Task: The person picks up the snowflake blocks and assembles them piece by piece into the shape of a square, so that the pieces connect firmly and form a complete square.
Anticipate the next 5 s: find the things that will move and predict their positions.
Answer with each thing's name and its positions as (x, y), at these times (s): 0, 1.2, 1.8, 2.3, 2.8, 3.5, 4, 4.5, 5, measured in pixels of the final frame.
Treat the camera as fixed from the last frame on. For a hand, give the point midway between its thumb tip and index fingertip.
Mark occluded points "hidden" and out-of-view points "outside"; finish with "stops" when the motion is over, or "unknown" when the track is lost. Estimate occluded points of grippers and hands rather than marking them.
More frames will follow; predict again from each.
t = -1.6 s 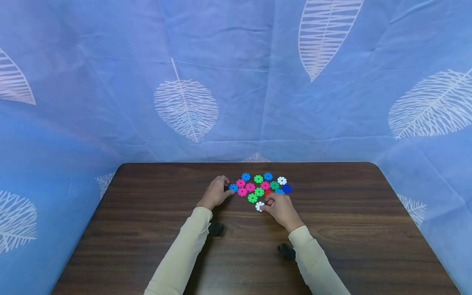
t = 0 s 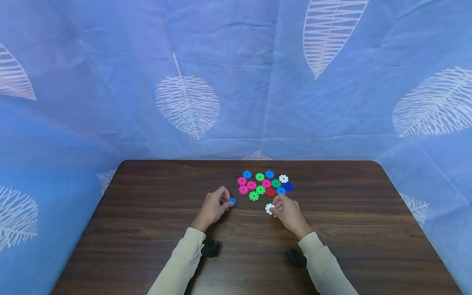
light blue snowflake block: (232, 202) (246, 217) (246, 217) (248, 217) (246, 219) (241, 224) (236, 223) (231, 220) (230, 220)
white snowflake block: (270, 209) (256, 213) (255, 215) (256, 216) (254, 217) (248, 221) (242, 220) (237, 218) (236, 217)
left hand: (237, 201) (251, 216) (252, 216) (253, 218) (253, 220) (262, 222) (253, 219) (249, 218) (248, 218)
right hand: (277, 207) (264, 209) (263, 211) (263, 213) (261, 215) (257, 218) (261, 208) (260, 198) (258, 200)

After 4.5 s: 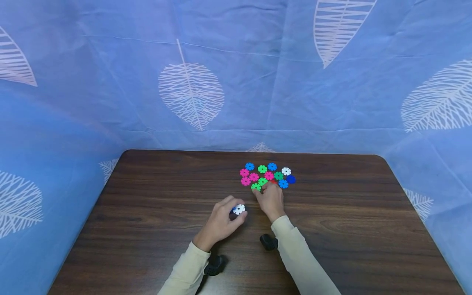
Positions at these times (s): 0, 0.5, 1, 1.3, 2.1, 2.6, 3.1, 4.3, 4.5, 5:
light green snowflake block: (256, 188) (256, 187) (258, 188) (263, 192) (261, 203) (256, 205) (253, 206) (251, 211) (250, 212) (242, 213)
right hand: (262, 190) (261, 192) (263, 189) (270, 191) (268, 202) (262, 206) (260, 207) (257, 213) (260, 212) (281, 205)

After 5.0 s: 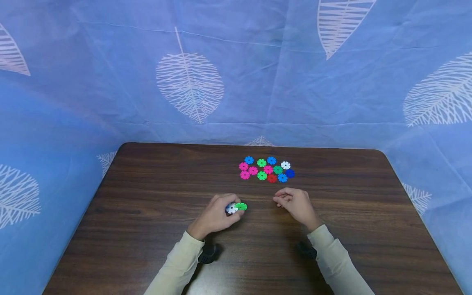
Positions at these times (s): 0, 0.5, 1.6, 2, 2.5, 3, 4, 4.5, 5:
dark blue snowflake block: (291, 174) (291, 174) (291, 173) (294, 181) (272, 193) (259, 200) (252, 201) (251, 203) (249, 205)
right hand: (280, 198) (299, 174) (299, 173) (302, 180) (279, 192) (266, 198) (261, 198) (259, 201) (257, 202)

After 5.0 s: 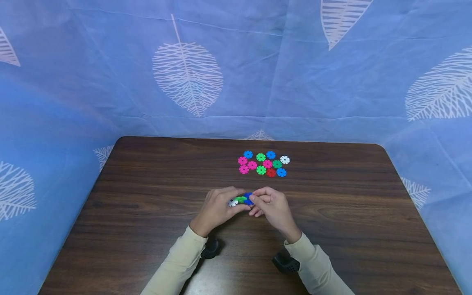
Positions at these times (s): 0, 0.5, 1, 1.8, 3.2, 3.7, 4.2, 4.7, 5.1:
light blue snowflake block: (281, 172) (281, 172) (281, 172) (287, 171) (263, 194) (257, 196) (255, 198) (255, 195) (254, 192)
left hand: (254, 200) (249, 200) (247, 196) (246, 194) (248, 199) stops
right hand: (257, 196) (280, 183) (290, 171) (294, 171) (269, 195) (262, 198) (260, 202) (259, 195) (261, 193)

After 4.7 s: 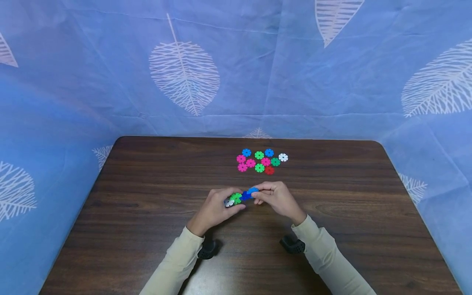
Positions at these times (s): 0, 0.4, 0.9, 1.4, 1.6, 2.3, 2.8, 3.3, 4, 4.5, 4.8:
white snowflake block: (230, 203) (230, 204) (234, 214) (232, 216) (227, 216) (222, 215) hidden hidden hidden hidden hidden
light green snowflake block: (236, 198) (236, 197) (241, 207) (235, 206) (230, 206) (225, 204) (225, 201) (227, 201) (234, 202) (235, 203) (238, 205)
light blue snowflake block: (253, 192) (252, 190) (249, 190) (237, 188) (231, 188) (223, 186) (224, 183) (224, 183) (232, 184) stops
red snowflake block: (269, 170) (269, 170) (269, 170) (269, 170) (269, 170) (269, 168) (274, 171) (260, 178) (243, 182) (244, 184) (244, 186)
left hand: (250, 200) (249, 198) (253, 193) (244, 193) (238, 191) (227, 186) (228, 183) (228, 183) (237, 183) stops
right hand: (257, 193) (260, 190) (257, 189) (266, 181) (276, 176) (276, 170) (282, 173) (266, 179) (248, 185) stops

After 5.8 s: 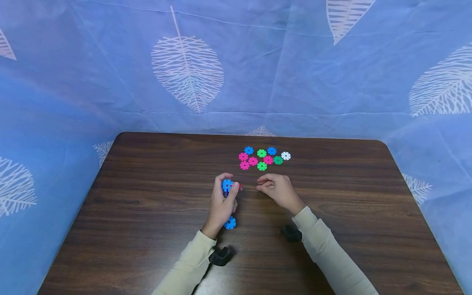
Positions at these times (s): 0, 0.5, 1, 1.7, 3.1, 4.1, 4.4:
light green snowflake block: (262, 166) (262, 166) (263, 165) (267, 170) (250, 185) (248, 187) (248, 190)
left hand: (241, 180) (242, 183) (243, 183) (241, 182) (244, 182) (247, 186) (248, 188)
right hand: (263, 185) (270, 170) (268, 170) (274, 169) (257, 183) (255, 185) (255, 186)

